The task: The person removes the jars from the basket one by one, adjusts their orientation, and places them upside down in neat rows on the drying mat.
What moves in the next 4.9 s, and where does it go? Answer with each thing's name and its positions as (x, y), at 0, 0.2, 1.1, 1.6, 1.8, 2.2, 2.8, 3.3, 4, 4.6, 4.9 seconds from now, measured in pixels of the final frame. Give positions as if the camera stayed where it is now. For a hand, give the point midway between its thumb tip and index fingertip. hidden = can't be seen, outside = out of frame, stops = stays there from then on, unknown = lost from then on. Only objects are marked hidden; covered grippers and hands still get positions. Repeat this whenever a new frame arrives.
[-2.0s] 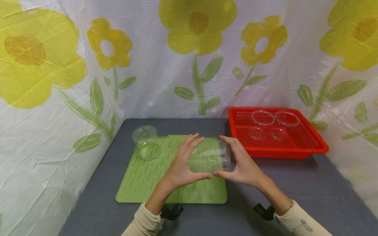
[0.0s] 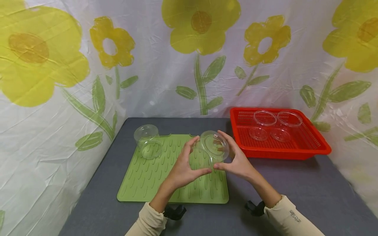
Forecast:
clear plastic jar: (210, 151) (210, 150) (201, 147) (200, 146) (198, 146) (195, 144) (187, 144) (180, 144) (178, 141) stops
left hand: (202, 153) (201, 152) (164, 154) (128, 154) (127, 154) (133, 162) (133, 163) unknown
right hand: (211, 147) (210, 147) (203, 141) (201, 140) (199, 140) (195, 139) (188, 137) (181, 136) (177, 135) stops

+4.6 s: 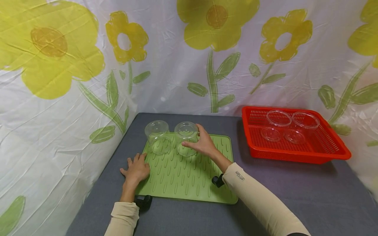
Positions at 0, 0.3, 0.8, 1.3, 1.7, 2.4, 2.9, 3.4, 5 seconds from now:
right hand: (186, 132) (187, 132) (197, 131) (224, 118) (251, 115) (278, 112) (279, 114) (277, 115) (277, 119)

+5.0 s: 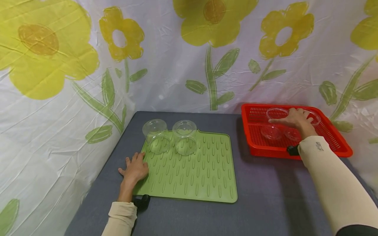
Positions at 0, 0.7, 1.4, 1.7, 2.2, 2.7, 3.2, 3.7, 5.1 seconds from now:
clear plastic jar: (275, 123) (274, 118) (275, 117) (274, 115) (271, 115) (262, 119) (247, 126) (230, 138) (216, 154)
right hand: (278, 117) (272, 109) (275, 109) (275, 106) (271, 105) (261, 109) (243, 118) (227, 131) (213, 149)

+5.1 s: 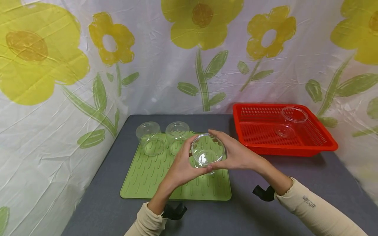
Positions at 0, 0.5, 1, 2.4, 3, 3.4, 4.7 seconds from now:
left hand: (202, 151) (198, 149) (198, 149) (206, 152) (203, 149) (195, 146) (192, 146)
right hand: (205, 148) (209, 150) (208, 151) (208, 156) (211, 153) (218, 148) (218, 145)

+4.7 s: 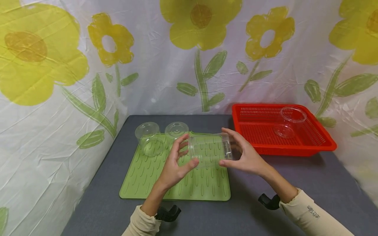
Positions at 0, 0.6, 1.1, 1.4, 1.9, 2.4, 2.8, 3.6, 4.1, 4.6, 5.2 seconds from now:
clear plastic jar: (210, 149) (210, 153) (210, 154) (209, 149) (208, 146) (209, 143) (208, 140) stops
left hand: (191, 146) (208, 157) (207, 155) (202, 152) (193, 149) (149, 146) (137, 155) (140, 166) (141, 166) unknown
right hand: (217, 145) (210, 150) (209, 150) (211, 147) (207, 142) (209, 135) (208, 133) (204, 133) (205, 133) (219, 123) (268, 104)

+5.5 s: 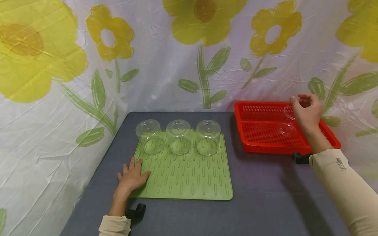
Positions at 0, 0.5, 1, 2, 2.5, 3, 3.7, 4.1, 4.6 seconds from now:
clear plastic jar: (292, 121) (292, 121) (292, 121) (291, 122) (291, 120) (288, 115) (282, 109) (273, 114) (253, 126)
right hand: (290, 96) (301, 99) (298, 109) (294, 114) (296, 112) (292, 105) (285, 98) (272, 103) (251, 117)

